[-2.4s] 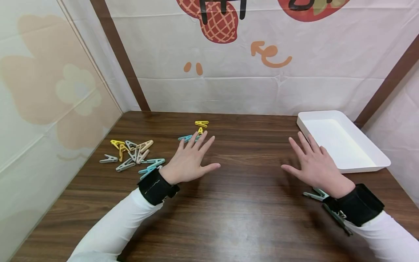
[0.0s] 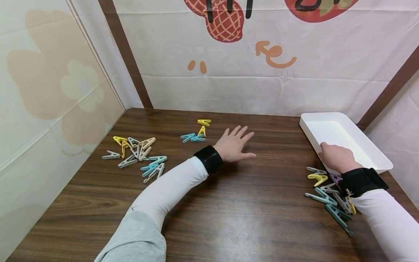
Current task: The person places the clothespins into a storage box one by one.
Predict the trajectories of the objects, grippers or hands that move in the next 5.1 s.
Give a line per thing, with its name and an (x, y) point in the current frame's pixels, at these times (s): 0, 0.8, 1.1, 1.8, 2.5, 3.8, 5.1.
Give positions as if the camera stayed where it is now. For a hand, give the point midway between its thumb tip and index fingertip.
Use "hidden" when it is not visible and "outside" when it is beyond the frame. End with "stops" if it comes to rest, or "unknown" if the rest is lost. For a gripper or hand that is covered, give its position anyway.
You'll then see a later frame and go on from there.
white rectangular storage tray: (344, 142) (331, 139) (322, 138) (307, 139) (288, 139) (252, 149) (249, 153)
left hand: (246, 144) (263, 146) unknown
right hand: (313, 154) (308, 154) (304, 157) (297, 160) (291, 160) (266, 171) (261, 177)

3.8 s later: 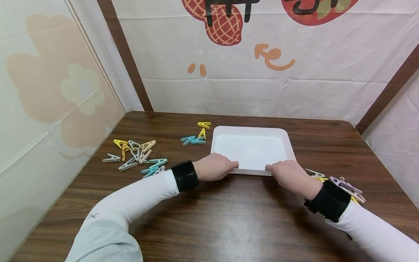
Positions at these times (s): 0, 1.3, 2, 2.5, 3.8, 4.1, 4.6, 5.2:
left hand: (225, 170) (213, 146) (199, 148) stops
right hand: (266, 173) (262, 178) (262, 180) (261, 180) (295, 174) (296, 174) (296, 174) (291, 160)

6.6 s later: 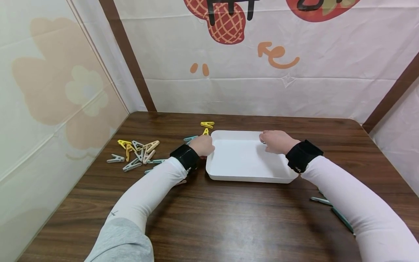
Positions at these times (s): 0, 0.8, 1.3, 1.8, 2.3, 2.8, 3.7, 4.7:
gray clothespin: (266, 143) hidden hidden (275, 144) stops
yellow clothespin: (325, 183) (325, 183) (325, 183) (325, 183) (325, 183) (325, 183) (321, 179) (310, 147)
right hand: (257, 147) (260, 143) (260, 141) (260, 142) (286, 143) (306, 174) (310, 181) (295, 150)

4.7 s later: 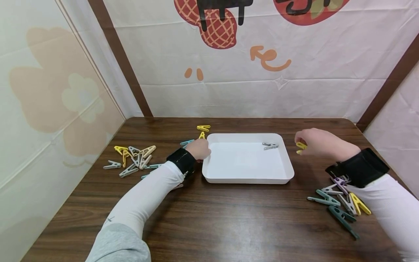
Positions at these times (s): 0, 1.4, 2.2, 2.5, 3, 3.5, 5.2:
yellow clothespin: (302, 147) (267, 151) (267, 152) (267, 152) (271, 151) stops
right hand: (289, 151) (258, 153) (258, 152) (259, 152) (263, 149) (279, 149) unknown

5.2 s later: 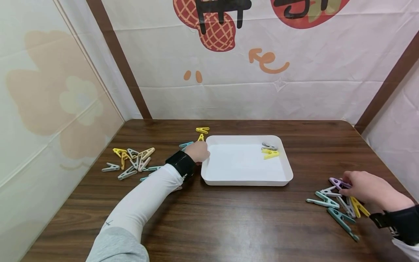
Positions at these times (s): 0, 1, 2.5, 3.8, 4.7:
purple clothespin: hidden (341, 181) (292, 148) (268, 163) (268, 161)

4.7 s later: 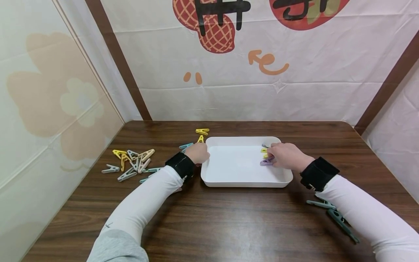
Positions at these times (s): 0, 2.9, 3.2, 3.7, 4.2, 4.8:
pale pink clothespin: hidden hidden (342, 178) (331, 165) (304, 155) (269, 157)

